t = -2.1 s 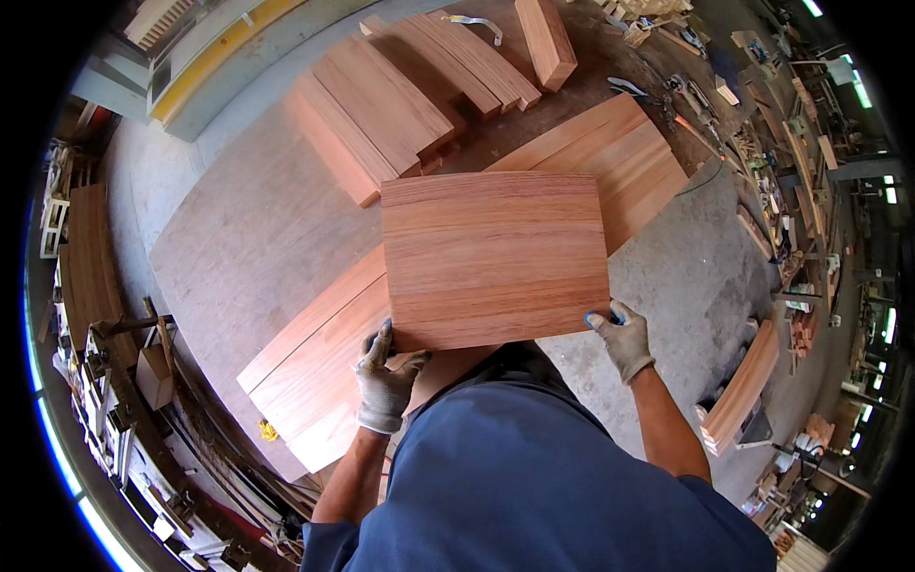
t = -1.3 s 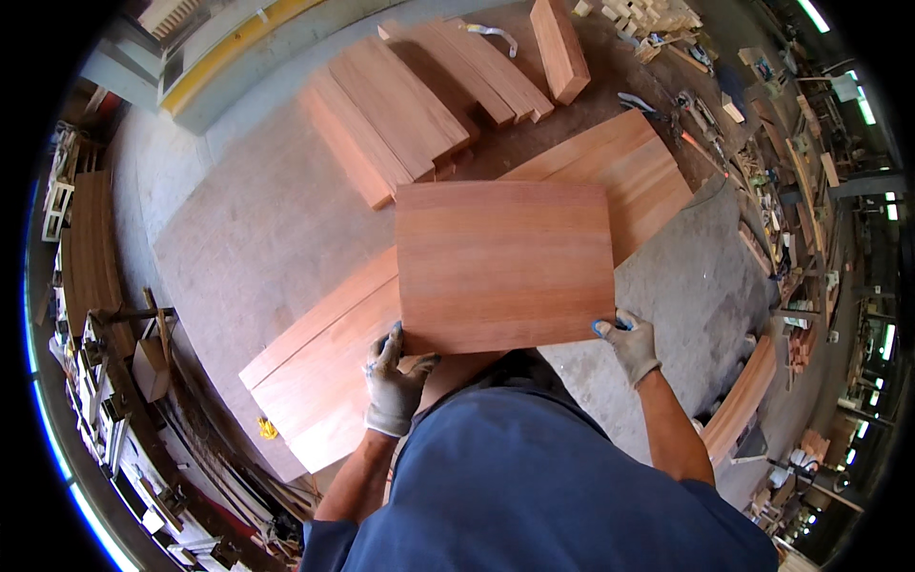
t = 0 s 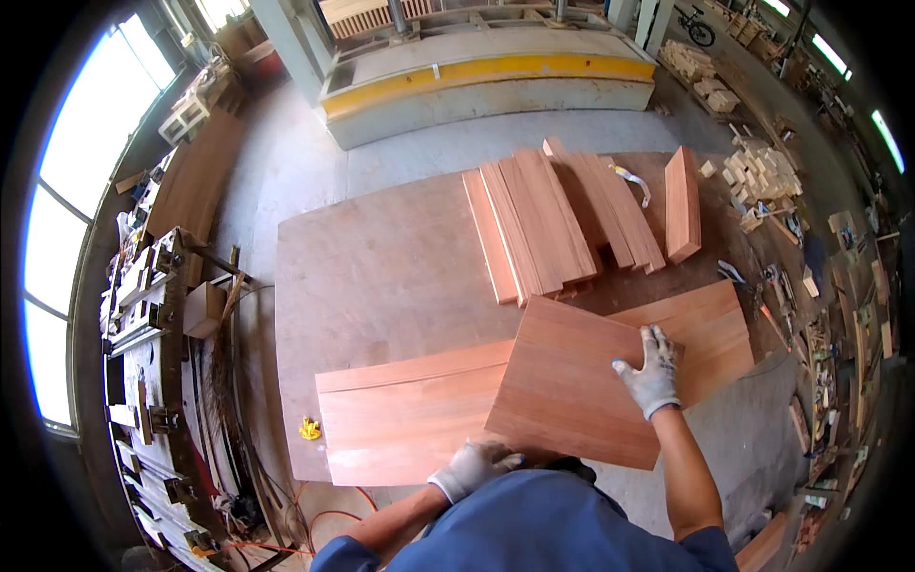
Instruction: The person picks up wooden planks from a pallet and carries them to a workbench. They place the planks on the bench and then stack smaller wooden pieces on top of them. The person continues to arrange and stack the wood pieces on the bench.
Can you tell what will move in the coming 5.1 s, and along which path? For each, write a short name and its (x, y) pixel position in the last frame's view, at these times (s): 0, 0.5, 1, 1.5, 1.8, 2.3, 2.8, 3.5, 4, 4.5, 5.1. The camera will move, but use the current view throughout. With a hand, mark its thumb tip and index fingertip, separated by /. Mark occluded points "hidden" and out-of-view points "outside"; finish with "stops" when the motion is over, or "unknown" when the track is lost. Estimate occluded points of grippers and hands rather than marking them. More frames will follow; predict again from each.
bundle of short reddish wooden pieces: (583, 380) (579, 383) (576, 386) (580, 389) (573, 395) (579, 395) (517, 421) (367, 296) (364, 283) (368, 272) (371, 263)
left hand: (517, 457)/(510, 455) (527, 448)/(529, 446) (533, 437)/(534, 434) (535, 432)/(536, 431) (542, 438)/(539, 440) (600, 444)/(602, 448) (513, 466)/(502, 453) (340, 331)/(348, 325) (345, 313)/(350, 312) (345, 299)/(324, 305) (353, 297)/(323, 289)
right hand: (618, 365)/(648, 328) (604, 347)/(629, 324) (614, 342)/(635, 327) (616, 334)/(638, 324) (607, 331)/(630, 316) (606, 348)/(630, 325) (562, 383)/(577, 355) (427, 287)/(465, 265) (414, 294)/(441, 267) (420, 303)/(443, 269) (418, 302)/(441, 274)

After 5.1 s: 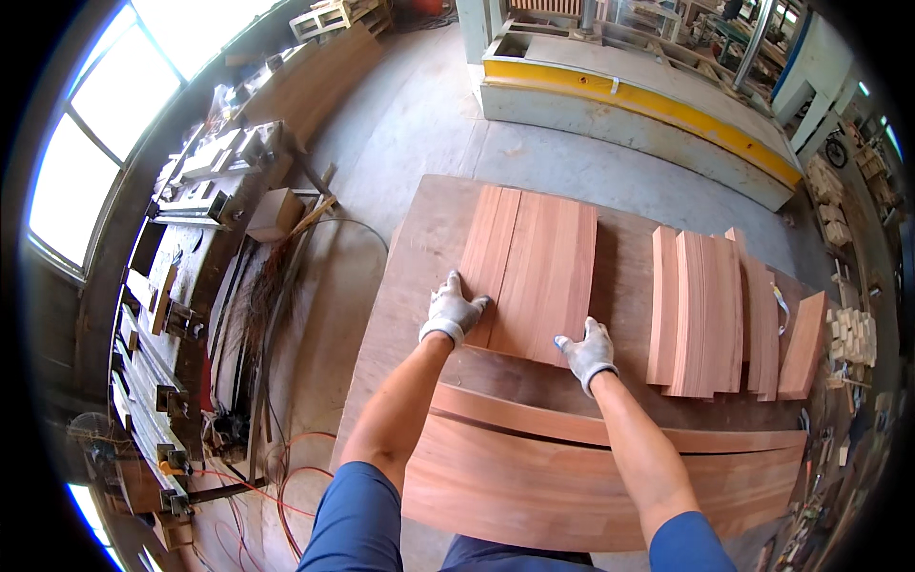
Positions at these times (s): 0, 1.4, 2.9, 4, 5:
short reddish wooden strip: (495, 269) (465, 246) (439, 262) (515, 265) (520, 270)
left hand: (488, 301)/(451, 272) (448, 310)/(420, 284) (404, 319)/(412, 299) (484, 341)/(455, 294) (486, 318)/(456, 283)
right hand: (560, 340)/(592, 318) (586, 396)/(607, 380) (599, 394)/(610, 390) (594, 396)/(606, 392) (583, 363)/(609, 345)

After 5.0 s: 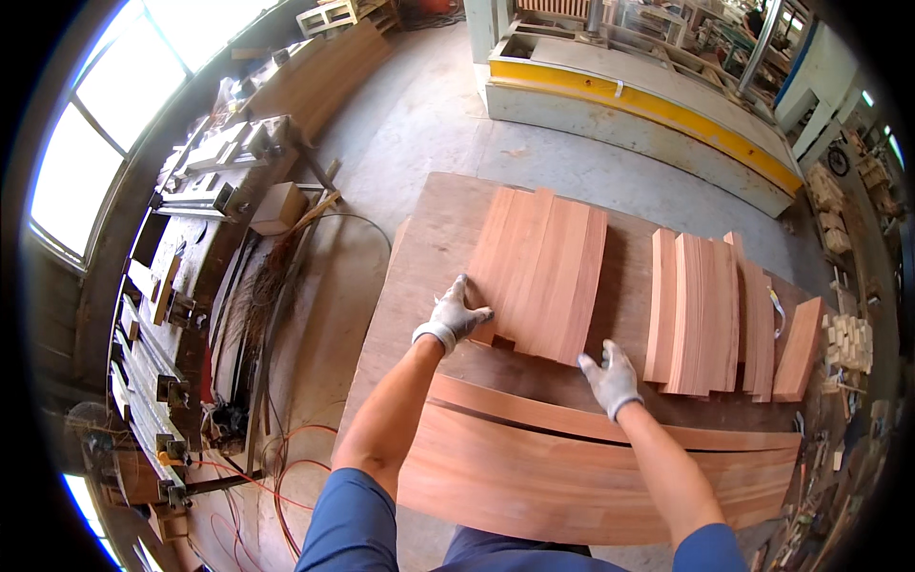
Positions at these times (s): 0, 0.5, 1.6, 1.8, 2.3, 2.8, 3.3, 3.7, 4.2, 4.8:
long narrow wooden plank: (603, 426) (603, 426) (603, 426) (603, 426) (603, 426) (603, 426) (637, 434) (674, 432) (708, 440) hidden
left hand: (490, 314)/(460, 279) (493, 329)/(464, 281) (495, 342)/(498, 298) (517, 354)/(531, 313) (518, 341)/(529, 312) (528, 354)/(531, 325) (548, 417)/(525, 407) (535, 404)/(515, 399) (579, 435)/(577, 391) (663, 453)/(685, 423)
right hand: (583, 360)/(609, 343) (558, 353)/(600, 316) (559, 355)/(586, 310) (559, 356)/(585, 311) (555, 360)/(583, 314) (565, 371)/(582, 330) (605, 505)/(646, 483) (596, 500)/(642, 481) (599, 523)/(637, 501) outside

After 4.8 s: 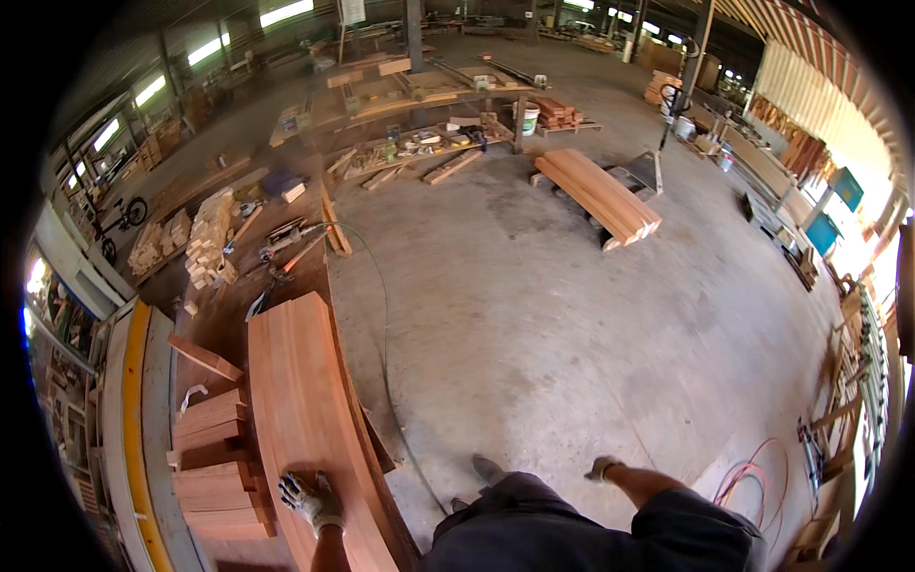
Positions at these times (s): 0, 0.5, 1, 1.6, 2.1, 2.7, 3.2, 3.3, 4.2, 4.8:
right hand: (579, 478)/(594, 472) (558, 509)/(563, 507) (553, 498)/(556, 498) (554, 499)/(557, 499) (554, 500)/(557, 499) (554, 502)/(556, 500) (555, 502)/(557, 500) (555, 502)/(557, 501) (573, 515)/(576, 513) (591, 509)/(592, 507)

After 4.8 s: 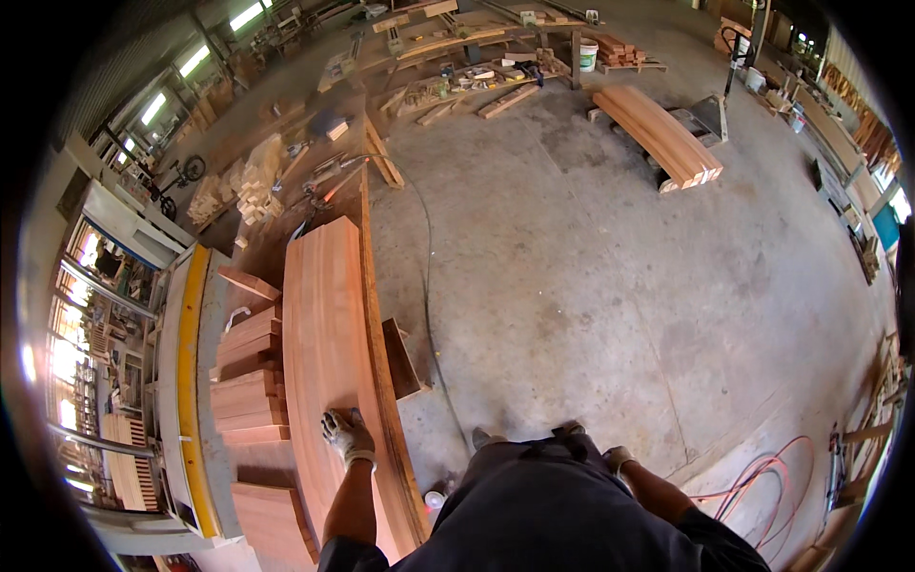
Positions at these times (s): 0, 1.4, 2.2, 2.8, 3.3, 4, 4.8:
left hand: (356, 412)/(331, 410) (519, 395)/(515, 396) (549, 334)/(548, 332) (611, 333)/(608, 330) (633, 344)/(632, 342) (680, 340)/(679, 334) (680, 371)/(678, 364)
right hand: (597, 463)/(600, 463) (627, 449)/(627, 454) (645, 414)/(640, 420) (630, 462)/(614, 471) (624, 467)/(606, 471) (619, 443)/(612, 442) (624, 460)/(602, 461)

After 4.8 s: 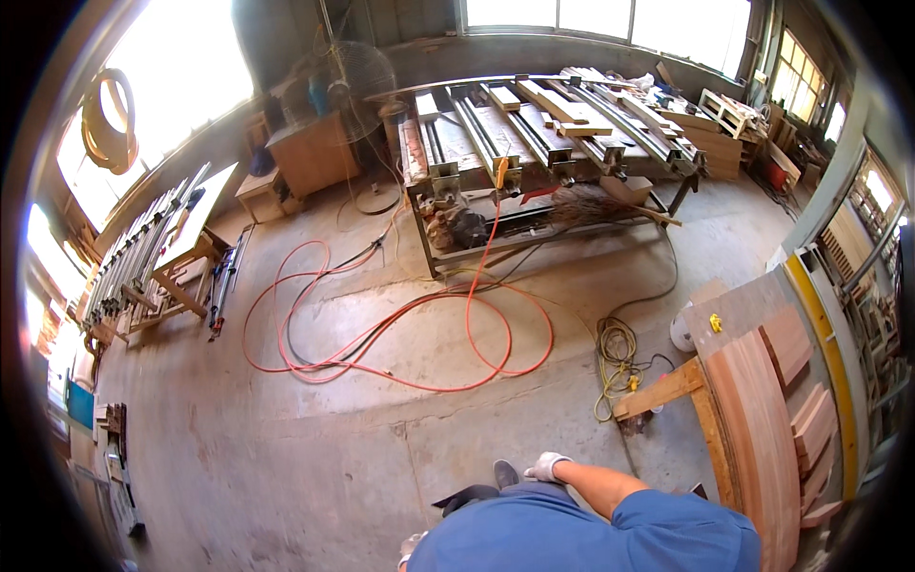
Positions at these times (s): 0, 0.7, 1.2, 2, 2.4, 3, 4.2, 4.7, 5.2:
left hand: (426, 534)/(423, 537) (426, 524)/(420, 528) (430, 517)/(423, 521) (447, 529)/(442, 534) (443, 529)/(442, 535) (434, 536)/(439, 544) (392, 542)/(400, 547) (358, 525)/(366, 525) (343, 523)/(353, 525)
right hand: (523, 475)/(539, 472) (517, 473)/(531, 470) (532, 475)/(538, 474) (537, 463)/(549, 464) (534, 462)/(541, 463) (526, 453)/(533, 447) (364, 441)/(367, 438) (344, 409)/(353, 405) (331, 424)/(335, 420)

